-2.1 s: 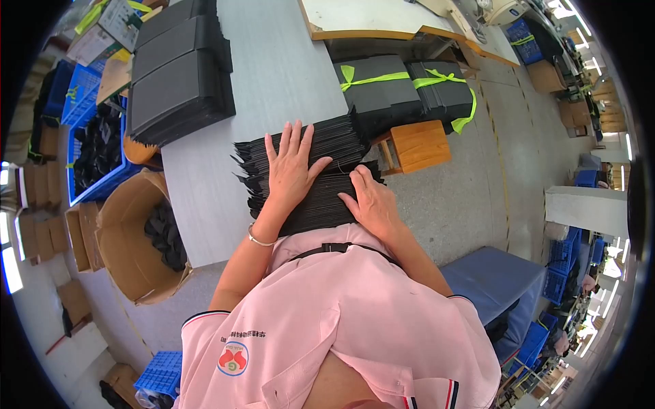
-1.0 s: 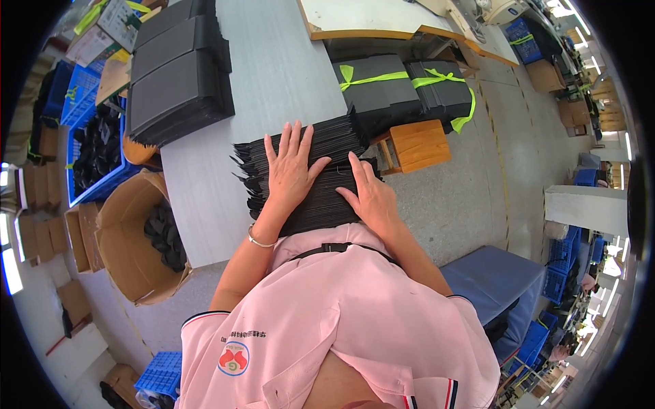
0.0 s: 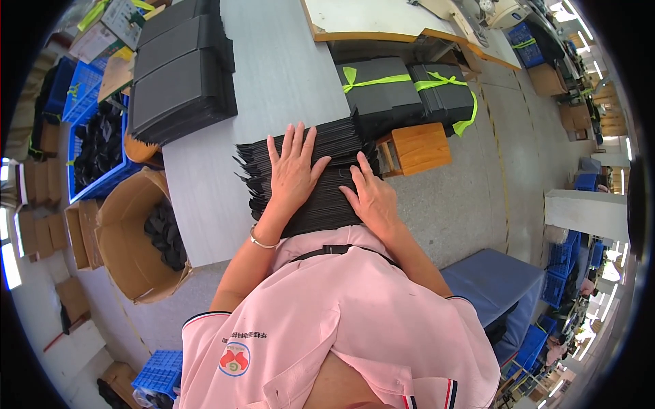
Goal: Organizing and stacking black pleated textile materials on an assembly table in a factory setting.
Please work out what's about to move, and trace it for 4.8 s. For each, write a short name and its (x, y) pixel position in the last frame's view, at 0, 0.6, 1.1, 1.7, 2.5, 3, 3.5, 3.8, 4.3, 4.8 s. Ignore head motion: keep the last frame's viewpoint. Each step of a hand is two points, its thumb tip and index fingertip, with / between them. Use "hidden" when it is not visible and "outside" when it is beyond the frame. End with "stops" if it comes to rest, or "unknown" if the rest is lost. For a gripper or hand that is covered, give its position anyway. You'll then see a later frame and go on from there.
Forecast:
right hand: (343, 189)/(355, 168) (335, 184)/(351, 151) (339, 181)/(354, 161) (335, 178)/(351, 148) (339, 174)/(353, 157) (336, 173)/(352, 149) (335, 172)/(349, 147) (337, 169)/(351, 151) (335, 171)/(350, 153) (341, 137)/(342, 115)

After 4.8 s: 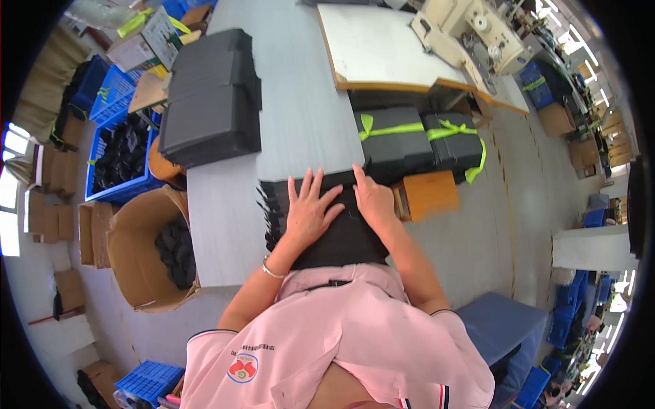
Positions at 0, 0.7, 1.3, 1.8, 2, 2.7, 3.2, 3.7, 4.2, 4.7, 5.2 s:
stack of black fabric panels: (325, 220) (326, 223) (321, 224) (279, 208) (255, 208) (231, 243) (250, 248) stops
row of three black panel stacks: (211, 100) (211, 100) (211, 100) (211, 100) (211, 100) (211, 100) (211, 100) (212, 97) (222, 94) (277, 60) (288, 51)
left hand: (341, 206)/(338, 188) (335, 204)/(319, 197) (326, 208)/(309, 202) (231, 201)/(245, 203) (209, 226)/(225, 214) (160, 258)/(171, 259) (150, 125)/(160, 124) (171, 80)/(178, 77) (187, 74)/(192, 72) (242, 36)/(244, 35) (244, 46)/(248, 50)
right hand: (354, 184)/(357, 165) (359, 165)/(367, 160) (356, 258)/(353, 253) (288, 222)/(309, 213) (226, 235)/(231, 217) (221, 265)/(198, 246) (225, 175)/(198, 140) (230, 149)/(206, 144) (232, 145)/(213, 137) (298, 112)/(278, 92) (316, 101)/(297, 77)

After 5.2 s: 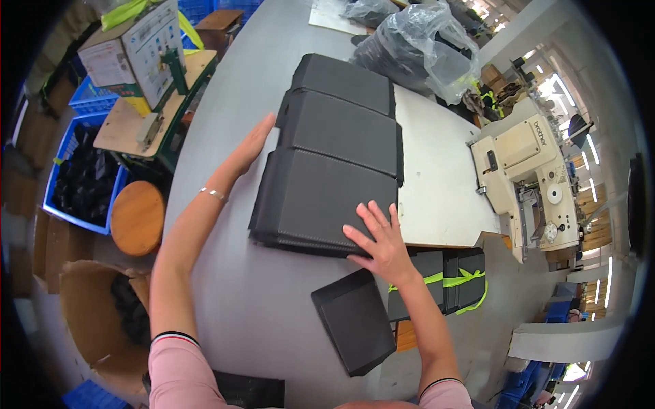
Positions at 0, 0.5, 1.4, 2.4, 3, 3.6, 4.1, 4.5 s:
stack of black fabric panels: (244, 392) (216, 397) (216, 388) (175, 251) (185, 221) (182, 236) stops
thin stack of black fabric panels: (354, 321) (354, 321) (354, 321) (354, 321) (354, 321) (350, 311) (330, 315) (326, 313)
left hand: (270, 118)/(272, 117) (146, 374)/(133, 355) outside/(218, 399) (132, 298)/(128, 292) (183, 178)/(169, 167) (250, 310)/(235, 293) (320, 347)/(296, 329) (319, 338)/(289, 331)
right hand: (354, 257)/(345, 228) (333, 256)/(326, 219) (298, 347)/(292, 328) (239, 301)/(263, 259) (233, 265)/(260, 241) (363, 335)/(400, 323) (357, 357)/(376, 336) (413, 370)/(417, 363)

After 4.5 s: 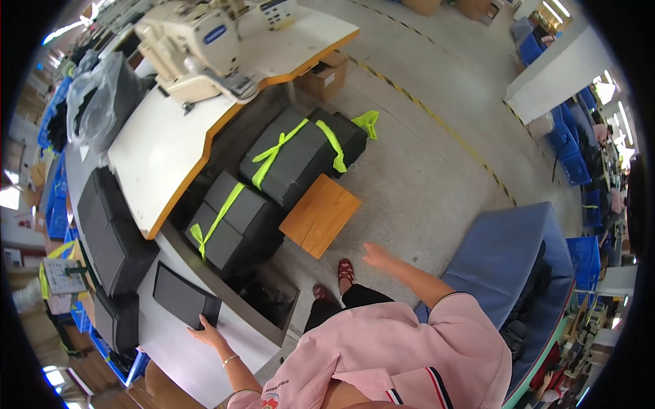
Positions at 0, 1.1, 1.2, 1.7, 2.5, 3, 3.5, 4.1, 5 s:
thin stack of black fabric panels: (186, 297) hidden hidden hidden hidden (142, 357) stops
stack of black fabric panels: hidden (326, 139) (326, 139) (325, 155) (377, 123) (370, 161) (260, 315) (168, 324) (179, 364)
left hand: (199, 313)/(186, 321) (338, 139)/(319, 149) (334, 142)/(314, 152) (332, 157)/(315, 169) (378, 135)/(355, 132) (380, 199)/(344, 186) (294, 340)/(267, 350) (177, 355)/(169, 358) (212, 386)/(211, 373)
right hand: (360, 260)/(362, 248) (345, 135)/(348, 140) (340, 137)/(342, 143) (331, 141)/(336, 154) (383, 140)/(381, 151) (377, 166)/(373, 178) (249, 264)/(250, 269) (172, 291)/(179, 298) (165, 353)/(170, 333)

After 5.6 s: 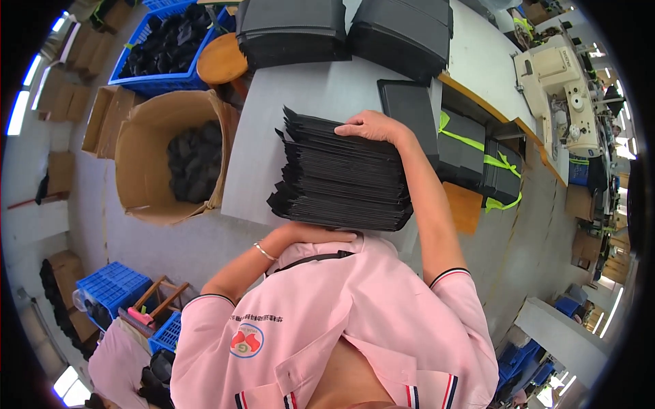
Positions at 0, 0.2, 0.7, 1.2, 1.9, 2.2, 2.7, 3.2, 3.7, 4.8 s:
thin stack of black fabric panels: (409, 110) (409, 110) (409, 110) (413, 123) (412, 124) (412, 126) (439, 148) stops
stack of black fabric panels: (341, 172) (340, 179) (336, 197) (353, 194) (351, 191) (351, 192) (355, 191) (346, 194) (335, 192) (330, 186)
left hand: (353, 241)/(352, 222) (296, 254)/(300, 238) (280, 128)/(281, 114) (317, 124)/(323, 136) (315, 124)/(320, 138) (316, 126)/(321, 140) (362, 152)/(359, 137) (363, 159)/(350, 152) (346, 156)/(336, 145) (263, 128)/(284, 125)
right hand: (335, 130)/(346, 135) (338, 141)/(346, 139) (327, 161)/(338, 155) (410, 130)/(435, 124) (414, 133)/(423, 128) (414, 135)/(430, 130) (409, 140)/(431, 120) (372, 187)/(389, 161) (365, 219)/(393, 187) (413, 184)/(406, 164)

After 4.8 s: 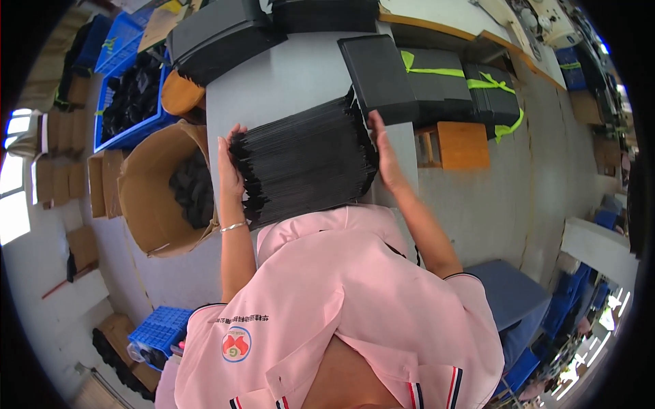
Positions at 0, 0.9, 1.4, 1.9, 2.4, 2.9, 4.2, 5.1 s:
left hand: (220, 134)/(242, 124) (315, 142)/(300, 108) stops
right hand: (384, 131)/(375, 114) (356, 217)/(352, 207) (349, 217)/(351, 211) (363, 220)/(356, 202) (362, 222)/(357, 212) (360, 222)/(354, 210) (355, 216)/(353, 206) (357, 214)/(351, 198)

